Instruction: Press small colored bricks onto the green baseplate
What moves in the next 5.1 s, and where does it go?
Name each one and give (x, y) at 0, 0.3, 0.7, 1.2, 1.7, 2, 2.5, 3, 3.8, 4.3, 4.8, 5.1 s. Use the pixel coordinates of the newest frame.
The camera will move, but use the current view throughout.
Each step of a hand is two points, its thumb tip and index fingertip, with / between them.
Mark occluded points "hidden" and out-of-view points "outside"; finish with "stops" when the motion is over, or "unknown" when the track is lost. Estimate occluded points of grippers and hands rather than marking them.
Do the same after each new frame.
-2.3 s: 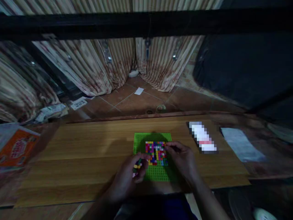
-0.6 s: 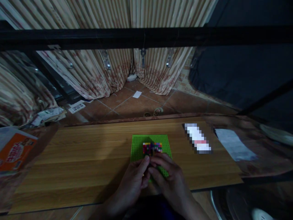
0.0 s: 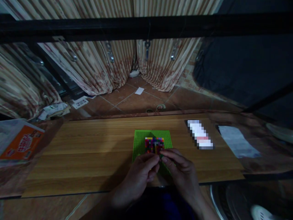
left hand: (161, 156)/(159, 165) (161, 156)/(157, 165) (162, 156)/(159, 163) (148, 149)/(153, 157) (147, 150)/(152, 157) (147, 150)/(152, 155) (148, 153)/(153, 151) (153, 153)/(156, 147) (148, 149)/(149, 151) (148, 149)/(149, 152) stops
right hand: (163, 158)/(160, 153) (163, 158)/(159, 152) (162, 161)/(155, 157) (164, 145)/(164, 144) (163, 144)/(165, 143) (163, 144)/(166, 142) (163, 147)/(164, 146) (152, 159)/(149, 158) (162, 145)/(158, 147) (164, 145)/(158, 143) (164, 145)/(159, 145) (162, 141)/(161, 141)

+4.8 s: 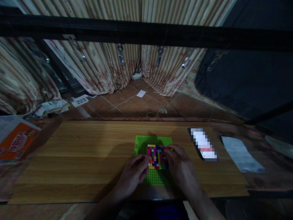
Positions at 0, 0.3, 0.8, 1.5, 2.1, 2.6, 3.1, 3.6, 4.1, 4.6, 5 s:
handful of small colored bricks: hidden hidden (142, 172) (144, 173) (141, 173) (139, 173) (139, 174) (139, 175) (144, 170) (147, 176) (135, 171)
small yellow brick: hidden hidden hidden (151, 167) (164, 153) (161, 151) hidden hidden hidden hidden hidden
left hand: (150, 156)/(152, 161) (150, 156)/(151, 162) (147, 159)/(152, 160) (144, 156)/(152, 156) (149, 161)/(151, 161) (147, 159)/(149, 161) (147, 159)/(150, 161) (147, 159)/(150, 162) (144, 151)/(153, 160) (151, 155)/(155, 164) (140, 157)/(144, 156)
right hand: (167, 153)/(162, 153) (165, 149)/(164, 150) (163, 149)/(165, 147) (154, 169)/(149, 163) (166, 153)/(163, 152) (165, 151)/(161, 154) (163, 150)/(160, 151) (163, 152)/(158, 151) (165, 155)/(160, 148) (153, 168)/(145, 167) (168, 153)/(165, 152)

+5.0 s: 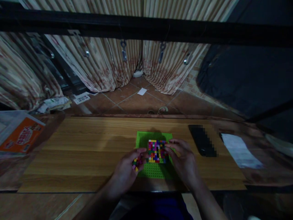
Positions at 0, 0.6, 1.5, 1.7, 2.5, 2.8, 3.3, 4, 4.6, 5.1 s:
handful of small colored bricks: (136, 164) (134, 166) (140, 164) (142, 164) hidden hidden (131, 162) (135, 167) (137, 166) (142, 167)
small magenta brick: hidden hidden hidden hidden (149, 160) (151, 158) (159, 145) (160, 144) hidden hidden
left hand: (141, 151)/(145, 150) (138, 157)/(141, 152) (137, 148)/(148, 150) (136, 146)/(150, 149) (149, 159)/(149, 165) (152, 158)/(148, 165) (133, 155)/(134, 151) (140, 160)/(142, 155) (138, 153)/(145, 156) (139, 151)/(149, 153)
right hand: (168, 148)/(165, 147) (166, 145)/(163, 146) (162, 145)/(164, 143) (162, 155)/(158, 152) (153, 162)/(149, 159) (153, 163)/(148, 158) (161, 147)/(159, 147) (159, 145)/(160, 142) (165, 148)/(165, 144) (150, 164)/(144, 161)

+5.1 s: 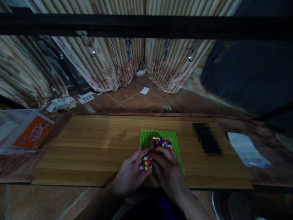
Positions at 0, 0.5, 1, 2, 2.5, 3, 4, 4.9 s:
handful of small colored bricks: (146, 163) (139, 162) hidden hidden hidden (139, 163) (127, 164) hidden
left hand: (143, 148)/(153, 149) (144, 152)/(147, 151) (144, 151)/(147, 156) (145, 153)/(147, 157) (146, 152)/(148, 157) (145, 155)/(148, 151) (133, 150)/(136, 152) (143, 175)/(141, 175)
right hand: (154, 160)/(147, 157) (169, 149)/(166, 147) (163, 144)/(157, 142) (162, 141)/(163, 135) (161, 140)/(160, 138) (164, 141)/(163, 136) (160, 144)/(158, 143) (158, 142)/(160, 140)

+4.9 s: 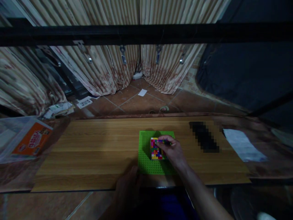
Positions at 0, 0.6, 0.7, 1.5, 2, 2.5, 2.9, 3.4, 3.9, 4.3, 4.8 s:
handful of small colored bricks: hidden hidden hidden hidden (135, 161) (138, 161) (141, 159) (138, 161) hidden hidden hidden
small light pink brick: hidden (143, 161) (145, 162) (149, 157) (155, 142) (155, 143) hidden hidden hidden hidden hidden
left hand: (143, 176)/(142, 176) (143, 159)/(141, 166) (145, 158)/(143, 165) (150, 153)/(148, 163) (136, 155)/(137, 151) (139, 151)/(143, 150) (134, 146)/(145, 147) (141, 149)/(144, 150) (149, 148)/(151, 146) (152, 149)/(155, 144) (153, 150)/(156, 144)
right hand: (156, 142)/(158, 140) (156, 162)/(152, 158) (152, 166)/(147, 160) (154, 158)/(150, 156) (157, 142)/(156, 144) (156, 141)/(157, 142) (150, 157)/(146, 155) (154, 153)/(151, 151) (155, 143)/(150, 138) (157, 143)/(153, 136) (155, 140)/(154, 138)

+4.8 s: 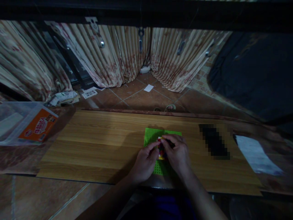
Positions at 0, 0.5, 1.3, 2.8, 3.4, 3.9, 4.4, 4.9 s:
handful of small colored bricks: hidden (147, 156) hidden hidden (150, 162) (147, 164) hidden hidden
small red brick: hidden (150, 153) hidden hidden hidden hidden (159, 141) hidden
left hand: (160, 150)/(163, 144) (142, 141)/(152, 145) (157, 159)/(157, 165) (159, 149)/(162, 142) (144, 144)/(156, 148) (147, 147)/(156, 150) (157, 146)/(160, 146) (160, 151)/(163, 146)
right hand: (162, 139)/(161, 138) (159, 149)/(153, 145) (158, 161)/(154, 163) (164, 147)/(157, 142) (156, 160)/(150, 155) (161, 157)/(157, 155) (161, 144)/(159, 144) (162, 150)/(158, 144)

